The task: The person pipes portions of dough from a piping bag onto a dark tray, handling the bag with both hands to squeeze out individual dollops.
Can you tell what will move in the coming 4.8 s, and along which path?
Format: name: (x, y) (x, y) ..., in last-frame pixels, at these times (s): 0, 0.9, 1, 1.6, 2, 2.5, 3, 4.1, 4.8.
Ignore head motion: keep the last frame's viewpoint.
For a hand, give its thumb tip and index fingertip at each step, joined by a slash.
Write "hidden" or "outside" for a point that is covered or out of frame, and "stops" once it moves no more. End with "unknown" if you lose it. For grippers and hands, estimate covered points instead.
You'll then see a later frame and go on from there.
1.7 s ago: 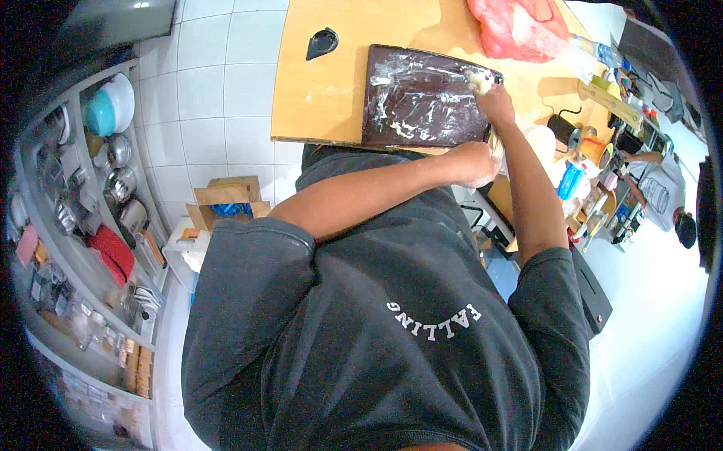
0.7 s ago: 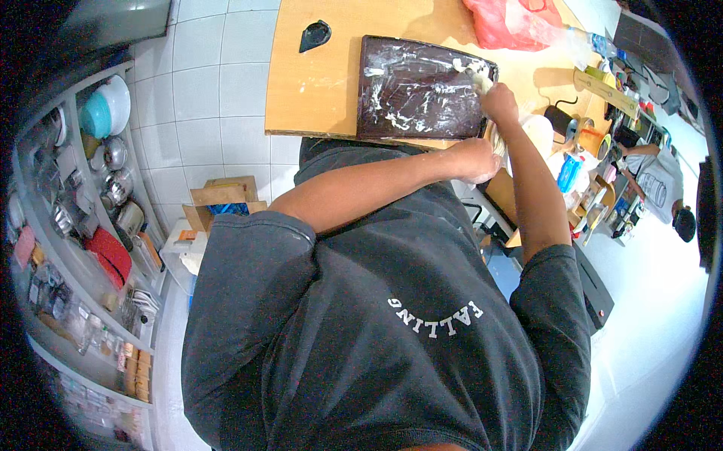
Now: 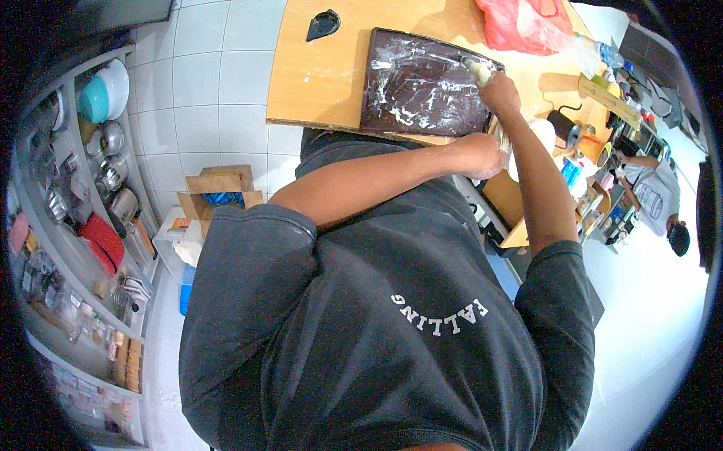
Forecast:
dough-filled piping bag: (483, 76) (493, 81) (495, 82) (499, 88) (506, 95) (510, 102) (516, 114) (470, 121) (460, 126)
left hand: (506, 163)/(485, 163) (509, 166)/(489, 170) (510, 170)/(491, 172) (508, 177)/(486, 180) (505, 186)/(483, 182) (499, 195)/(481, 189) (494, 199)/(476, 195) (453, 187)/(438, 189) (417, 185)/(402, 180)
right hand: (477, 79)/(491, 83) (491, 89)/(502, 88) (495, 90)/(505, 90) (500, 96)/(506, 96) (504, 100)/(512, 101) (508, 104)/(518, 102) (511, 106)/(514, 110) (456, 91)/(455, 91) (463, 75)/(467, 83)

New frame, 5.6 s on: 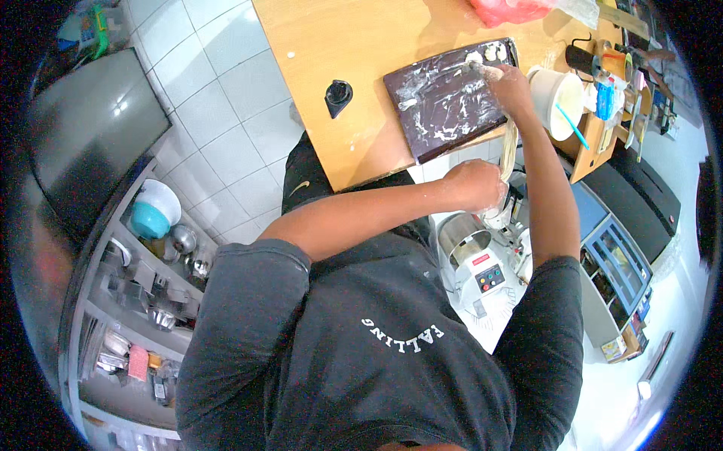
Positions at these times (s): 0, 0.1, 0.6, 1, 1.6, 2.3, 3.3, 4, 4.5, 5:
dough-filled piping bag: (509, 133) (511, 134) (513, 135) (511, 135) (507, 136) (508, 136) (507, 138) (512, 136) (518, 139) (518, 146)
left hand: (500, 187)/(488, 185) (502, 189)/(490, 191) (509, 191)/(493, 191) (512, 197)/(494, 190) (511, 191)/(494, 188) (510, 192)/(492, 192) (508, 189)/(497, 187) (515, 189)/(500, 186) (516, 200)/(504, 195) (511, 210)/(502, 203)

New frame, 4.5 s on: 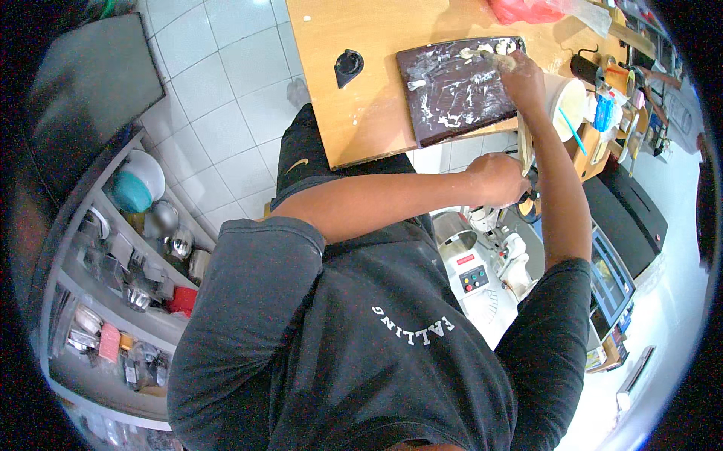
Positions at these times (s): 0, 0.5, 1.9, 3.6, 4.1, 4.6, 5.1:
dough-filled piping bag: (523, 129) (523, 135) (523, 142) (483, 111) (474, 108) stops
left hand: (518, 188)/(506, 183) (513, 198)/(503, 191) (512, 205)/(497, 199) (481, 180)/(470, 178) (481, 181)/(463, 183) (472, 188)/(460, 187) (478, 191)/(462, 190)
right hand: (499, 58)/(507, 58) (502, 67)/(511, 64) (505, 70)/(517, 75) (465, 55)/(475, 57) (455, 59)/(462, 55) (453, 65)/(461, 64) (462, 88)/(468, 60)

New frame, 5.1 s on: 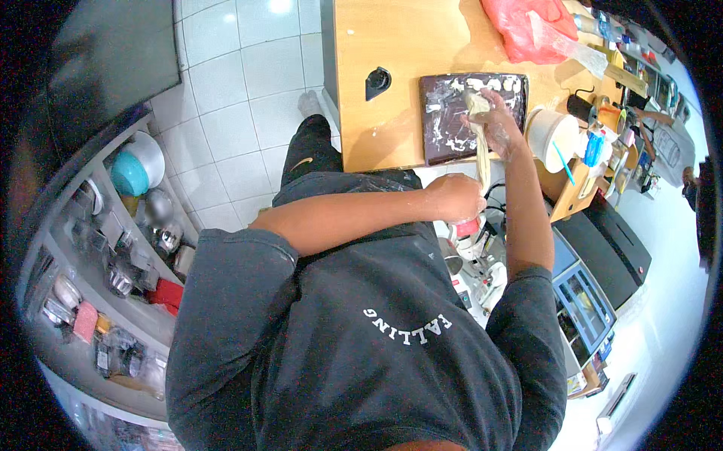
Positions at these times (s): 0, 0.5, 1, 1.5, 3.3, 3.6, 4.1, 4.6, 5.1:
dough-filled piping bag: (480, 133) (482, 131) (475, 136) (473, 138) (460, 153) (466, 153) (485, 152) (479, 117) (476, 103)
left hand: (481, 205)/(466, 204) (483, 198)/(471, 196) (477, 195)/(466, 196) (468, 185)/(458, 190) (466, 212)/(454, 216) (477, 211)/(464, 213) (491, 221)/(476, 219) (493, 235)/(484, 228) (485, 205)/(473, 204)
right hand: (473, 115)/(480, 92) (484, 122)/(483, 95) (488, 132)/(474, 125) (485, 145)/(463, 136) (436, 118)/(439, 125) (438, 114)/(440, 115) (449, 112)/(453, 113) (481, 124)/(483, 117) (476, 116)/(478, 107)

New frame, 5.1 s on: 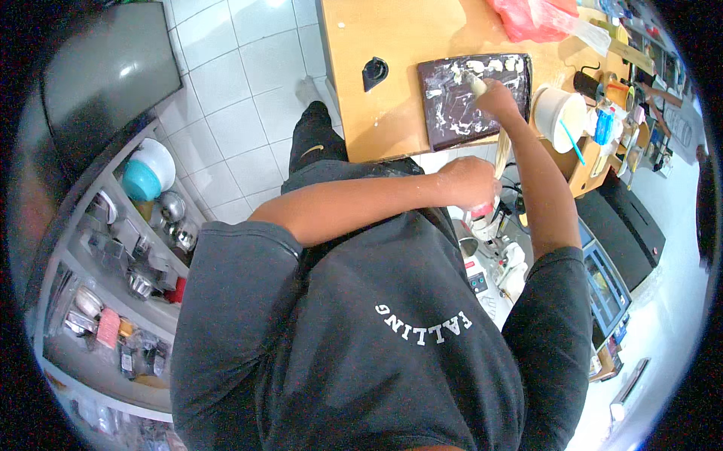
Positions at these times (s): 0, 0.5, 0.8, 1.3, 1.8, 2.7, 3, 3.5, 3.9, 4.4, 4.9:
dough-filled piping bag: (478, 87) (476, 84) (474, 83) (472, 81) (474, 86) (475, 76) (473, 85) (487, 89) (493, 94) (492, 83) (483, 78)
left hand: (491, 190)/(479, 190) (485, 177)/(473, 174) (491, 170)/(476, 168) (493, 163)/(474, 165) (491, 170)/(477, 169) (494, 161)/(482, 164) (492, 167)/(482, 168) (500, 175)/(485, 176) (497, 186)/(484, 183) (503, 174)/(484, 173) (499, 163)/(486, 167)
right hand: (480, 100)/(481, 90) (479, 94)/(484, 85) (472, 94)/(485, 87) (481, 92)/(489, 86) (480, 100)/(491, 94) (489, 86)/(492, 83) (488, 92)/(493, 89) (502, 98)/(504, 96) (507, 105)/(508, 102) (505, 92)/(509, 91) (495, 87)/(502, 82)

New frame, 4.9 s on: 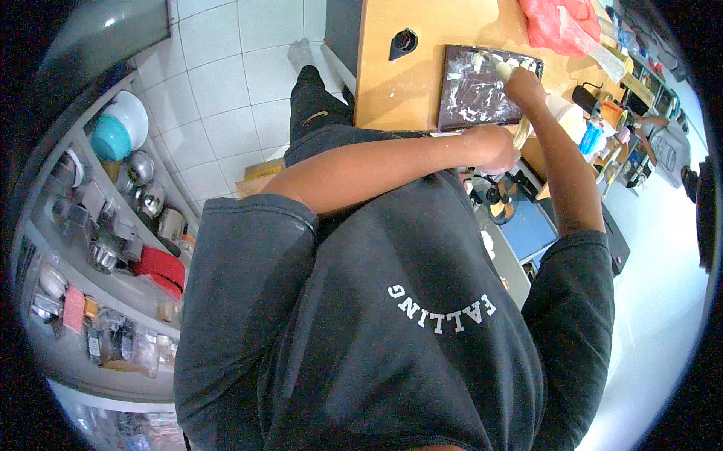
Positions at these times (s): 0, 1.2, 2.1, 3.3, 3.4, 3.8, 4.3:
dough-filled piping bag: (504, 71) (520, 90) (548, 118) (485, 150) (489, 154) (515, 153) (577, 179)
left hand: (511, 154)/(495, 155) (503, 179)/(482, 173) (507, 197)/(487, 188) (471, 183)/(460, 172) (484, 188)/(471, 175) (541, 203)/(538, 185) (589, 232)/(590, 212)
right hand: (510, 82)/(516, 78) (515, 97)/(524, 96) (530, 117)/(546, 117) (491, 112)/(486, 107) (494, 117)/(486, 109) (507, 132)/(504, 110) (560, 146)/(564, 143)

